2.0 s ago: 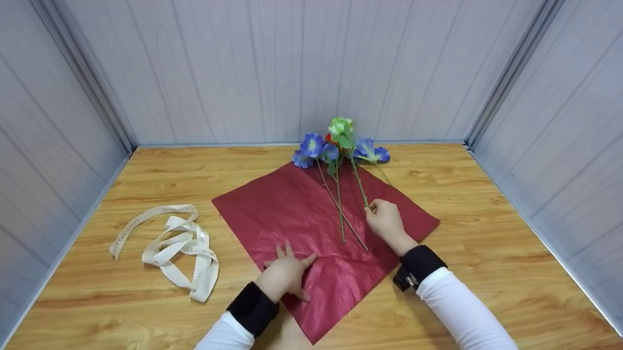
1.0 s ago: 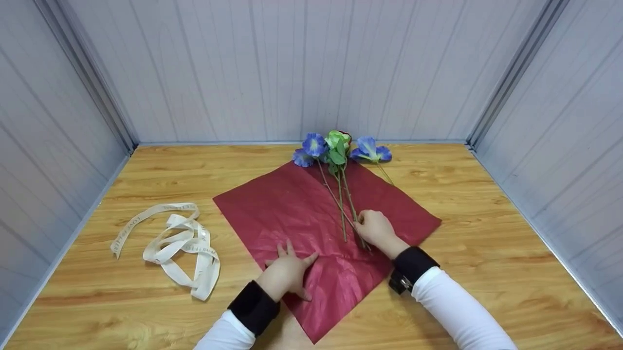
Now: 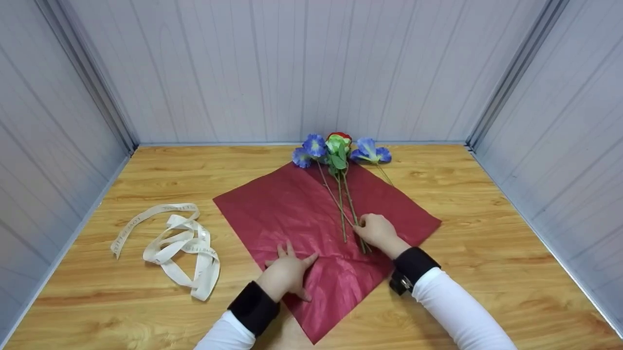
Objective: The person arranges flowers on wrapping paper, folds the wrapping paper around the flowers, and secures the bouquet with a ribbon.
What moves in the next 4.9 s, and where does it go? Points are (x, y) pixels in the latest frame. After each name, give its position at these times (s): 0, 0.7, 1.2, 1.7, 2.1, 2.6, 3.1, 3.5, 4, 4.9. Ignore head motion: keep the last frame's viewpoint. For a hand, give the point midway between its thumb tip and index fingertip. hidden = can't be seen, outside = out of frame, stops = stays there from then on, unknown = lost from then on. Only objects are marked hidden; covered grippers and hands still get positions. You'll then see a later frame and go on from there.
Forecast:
blue artificial flower: (371, 154) (371, 154) (371, 154) (371, 154) (371, 154) (369, 153) (371, 151) (371, 150) (371, 151) (404, 87)
right hand: (354, 228) (394, 214) (412, 212) (409, 211) (408, 214) (406, 213) (414, 204) (414, 207) (413, 203) (406, 177)

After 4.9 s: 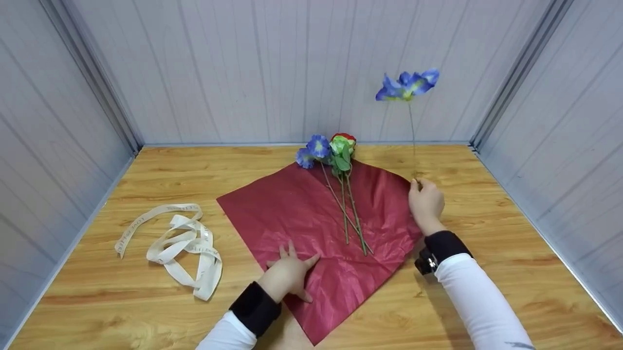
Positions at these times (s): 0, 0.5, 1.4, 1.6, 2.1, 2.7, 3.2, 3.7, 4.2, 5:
blue artificial flower: (408, 87) (391, 81) (336, 142) (337, 145) stops
right hand: (410, 178) (391, 178) (348, 218) (348, 220) (348, 222) (353, 224) (360, 238) (370, 263) (370, 255) (346, 220)

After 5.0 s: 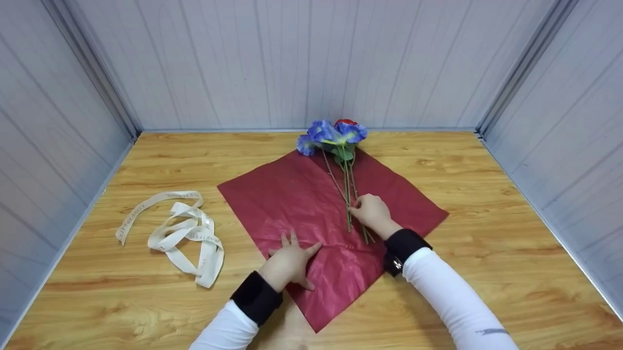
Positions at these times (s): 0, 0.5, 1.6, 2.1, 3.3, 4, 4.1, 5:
pale green artificial flower: (346, 150) (351, 146) (361, 139) (361, 135) stops
blue artificial flower: (343, 135) (353, 133) (385, 136) (356, 138) stops
right hand: (348, 208) (357, 206) (369, 201) (360, 205) (368, 256) (365, 250) (365, 255) (366, 239)

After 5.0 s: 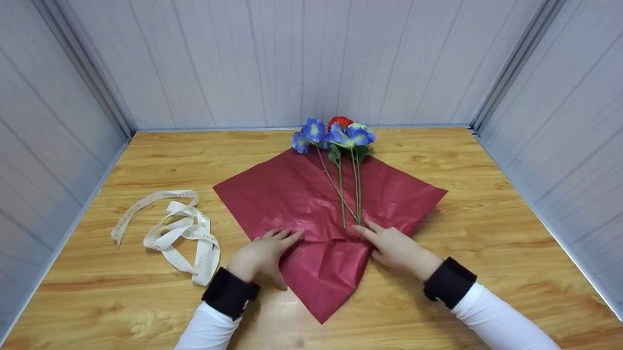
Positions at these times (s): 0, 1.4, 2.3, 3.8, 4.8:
dark red wrapping paper: (323, 219) (328, 204) stops
left hand: (292, 256) (315, 244) unknown
right hand: (360, 235) (382, 224) (354, 235) (398, 240) (348, 232)

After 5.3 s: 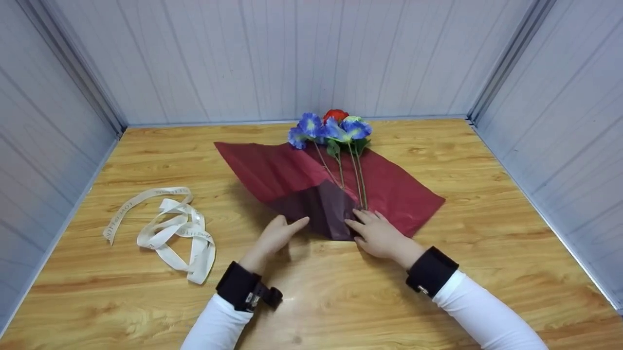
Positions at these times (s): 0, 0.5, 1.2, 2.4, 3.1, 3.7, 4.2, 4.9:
pale green artificial flower: (353, 121) (353, 121) (353, 121) (353, 121) (353, 121) (353, 124) (345, 131) (345, 138)
blue artificial flower: (348, 131) (348, 131) (348, 131) (348, 131) (348, 131) (347, 130) (339, 141) (339, 148)
dark red wrapping paper: (328, 193) (329, 193) (338, 188) (351, 185) (356, 184) (356, 191) (348, 201) (347, 213)
left hand: (297, 222) (299, 217) (319, 211) (347, 218) (346, 224) (346, 246) (337, 250) (335, 262)
right hand: (347, 228) (347, 227) (351, 225) (360, 229) (351, 222) (351, 229) (345, 244) (344, 262)

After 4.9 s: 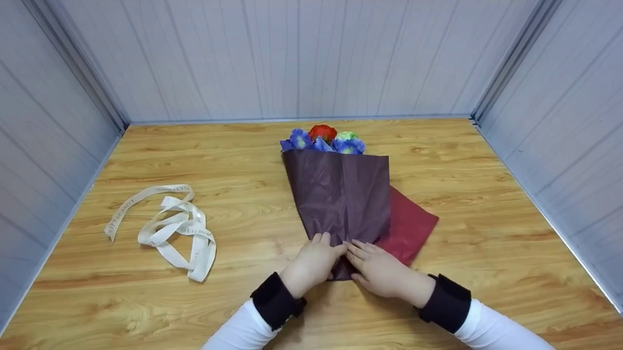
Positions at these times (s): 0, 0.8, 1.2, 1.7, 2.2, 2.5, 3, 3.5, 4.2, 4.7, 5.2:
left hand: (336, 261) (335, 259) (337, 261) (336, 261) (335, 244) (334, 225) (331, 196) (309, 178) (297, 175) (345, 203) (344, 187)
right hand: (345, 261) (365, 244) (386, 229) (341, 237) (340, 239) stops

